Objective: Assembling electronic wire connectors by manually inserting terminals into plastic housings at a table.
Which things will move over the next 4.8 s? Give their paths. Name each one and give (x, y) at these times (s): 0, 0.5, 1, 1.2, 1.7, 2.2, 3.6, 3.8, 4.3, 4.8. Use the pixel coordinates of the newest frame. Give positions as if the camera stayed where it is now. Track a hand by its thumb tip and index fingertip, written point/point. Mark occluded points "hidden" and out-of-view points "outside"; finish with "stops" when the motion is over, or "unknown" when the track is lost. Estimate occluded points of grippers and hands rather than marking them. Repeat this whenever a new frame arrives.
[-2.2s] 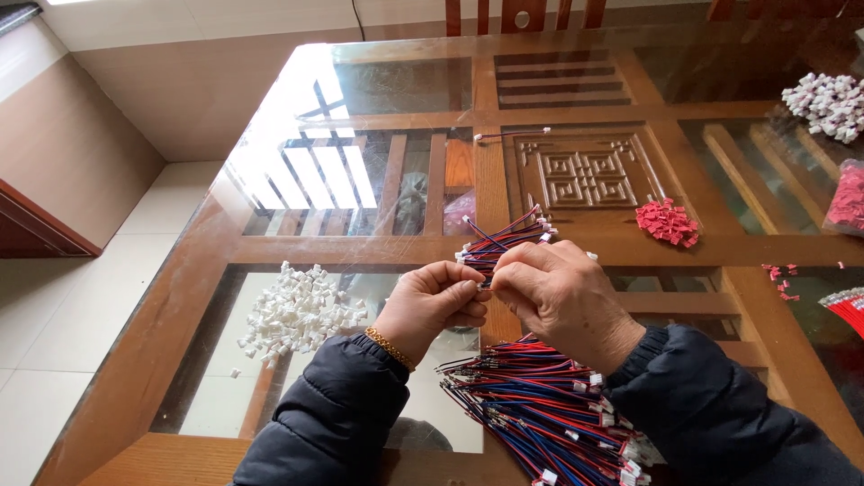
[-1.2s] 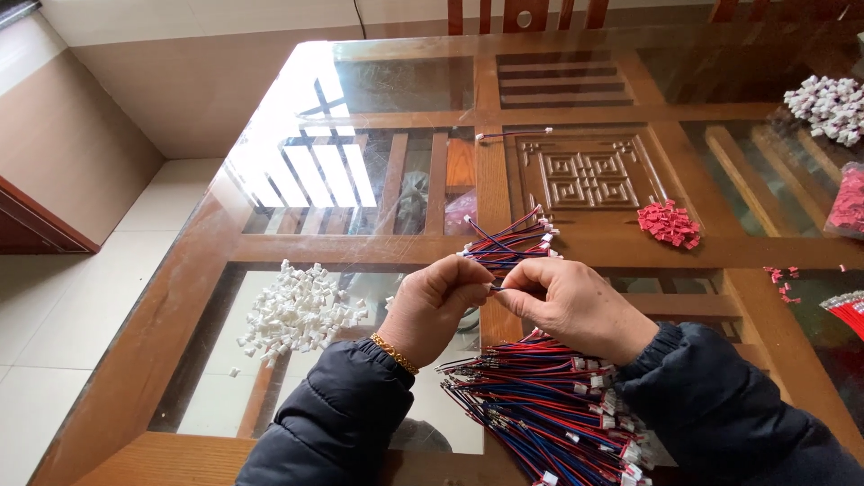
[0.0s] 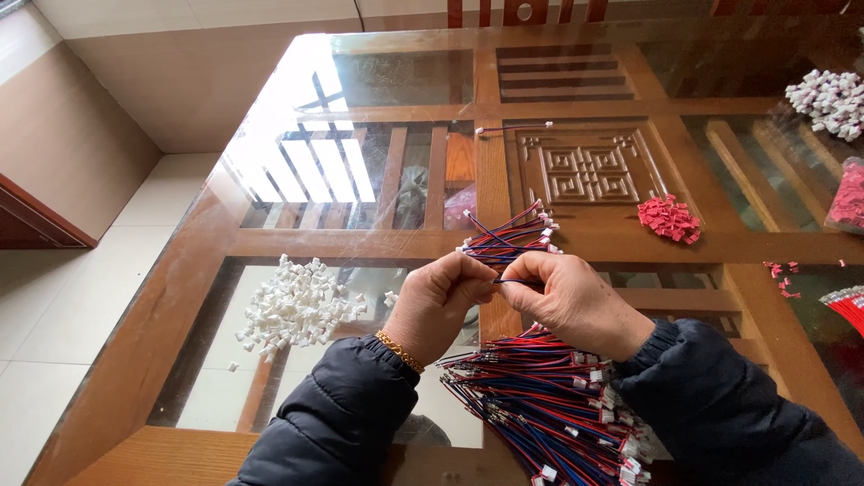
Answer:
white plastic connector housing: (491, 281) (469, 272) hidden hidden hidden hidden hidden hidden hidden hidden
red and blue wire harness: hidden hidden (523, 330) (515, 312) (518, 281) (503, 289) (498, 277) (495, 282) stops
left hand: (486, 280)/(493, 276) (457, 267)/(467, 247) (515, 329)/(509, 307) (519, 322)/(518, 310) (475, 281)/(476, 286) (481, 291)/(489, 293) (485, 276)/(487, 275) (482, 281)/(487, 277) (392, 289)/(392, 275) (412, 285)/(405, 280)
right hand: (502, 293)/(499, 294) (525, 290)/(519, 292) (524, 327)/(526, 327) (523, 320)/(529, 321) (556, 285)/(571, 288) (517, 287)/(517, 302) (506, 281)/(497, 280) (502, 279)/(501, 287) stops

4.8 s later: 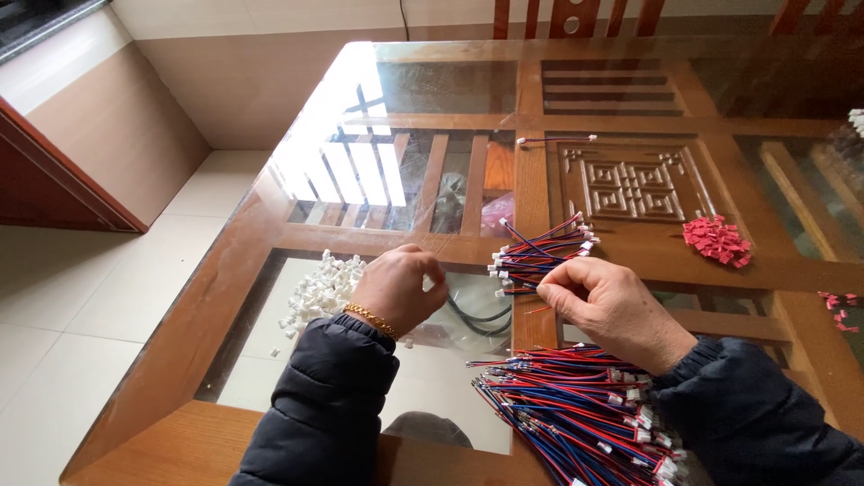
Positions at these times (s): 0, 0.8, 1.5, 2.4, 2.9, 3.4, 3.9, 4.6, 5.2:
white plastic connector housing: (428, 283) (520, 295) stops
left hand: (448, 287)/(442, 283) (520, 298)/(521, 294) (522, 299)/(522, 297) (507, 285)/(514, 281) (509, 286)/(519, 282) stops

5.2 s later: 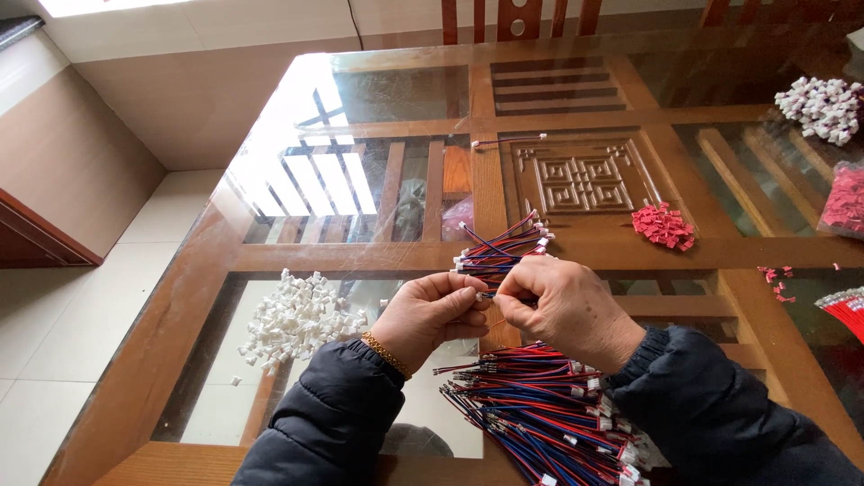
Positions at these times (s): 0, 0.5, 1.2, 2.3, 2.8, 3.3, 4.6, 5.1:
red and blue wire harness: (493, 296) (492, 296) (494, 296) (495, 292) (494, 292) (493, 292) (495, 286) (503, 275)
white plastic connector housing: (481, 296) (480, 296) (483, 296) (486, 292) (489, 292) (484, 289) (484, 287) (469, 271)
left hand: (473, 291)/(483, 286) (472, 290)/(482, 288) (474, 295)/(482, 288) (481, 293)/(486, 288) (486, 294)/(490, 293) (481, 290)/(487, 280) (477, 289)/(486, 282) (469, 280)/(476, 268)
right hand: (502, 301)/(511, 309) (502, 299)/(511, 309) (499, 302)/(512, 311) (498, 293)/(506, 305) (496, 295)/(507, 307) (495, 295)/(491, 298) (497, 293)/(504, 301) (516, 275)/(518, 275)

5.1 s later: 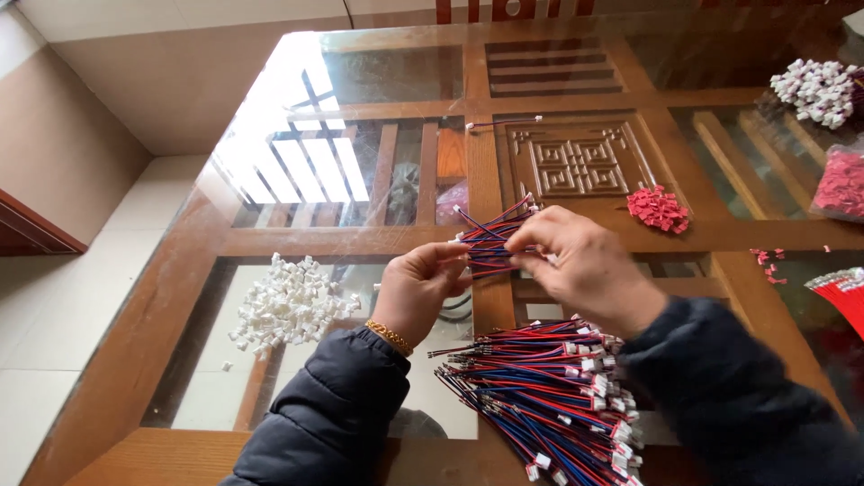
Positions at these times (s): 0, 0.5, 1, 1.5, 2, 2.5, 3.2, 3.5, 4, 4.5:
red and blue wire harness: (497, 257) (510, 279) hidden hidden hidden hidden hidden hidden hidden hidden
white plastic connector housing: (463, 254) (462, 276) hidden hidden hidden hidden hidden hidden hidden hidden
red and blue wire harness: hidden (546, 323) (534, 301) (539, 281) (530, 287) (516, 277) (514, 281) (511, 279) (512, 275) (510, 283)
left hand: (463, 263)/(470, 250) (520, 327)/(519, 311) (523, 322)/(508, 283) (523, 287)/(527, 279) (521, 286)/(529, 285) (475, 272)/(480, 269) (503, 279)/(511, 276) (500, 278)/(500, 275) (506, 274)/(503, 270) (381, 282)/(384, 271)
right hand: (511, 256)/(513, 256) (562, 316)/(574, 316) (560, 287)/(571, 301) (558, 266)/(539, 270) (532, 289)/(518, 281) (572, 250)/(563, 251) (521, 278)/(515, 287) (519, 280)/(515, 285) (518, 276)/(508, 274) (519, 276)/(514, 278)

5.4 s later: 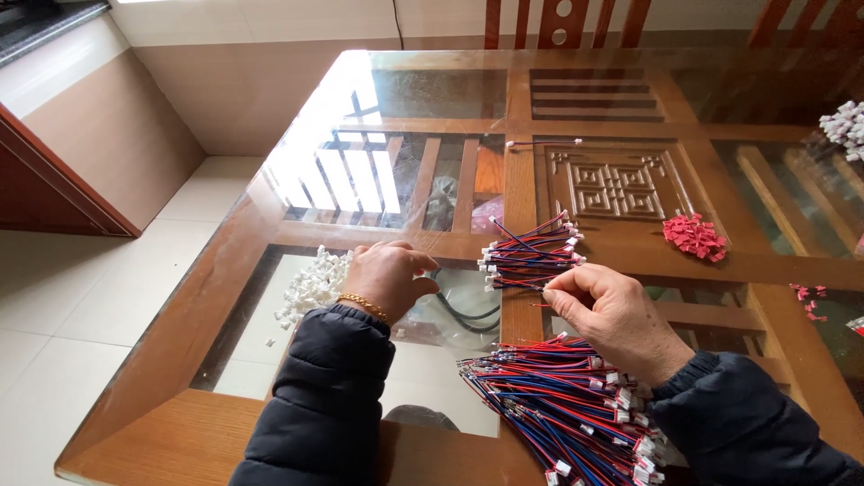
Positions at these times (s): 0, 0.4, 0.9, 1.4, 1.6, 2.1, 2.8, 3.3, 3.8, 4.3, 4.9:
white plastic connector housing: hidden (430, 277) (523, 286) (520, 287) (524, 285) (524, 290) (526, 291) (529, 296) stops
left hand: (438, 287)/(437, 269) (450, 280)/(443, 272) (522, 287)/(522, 275) (515, 285)/(526, 276) (518, 287)/(525, 278) (521, 286)/(527, 284) (521, 289)/(526, 286) (526, 292)/(530, 288) stops

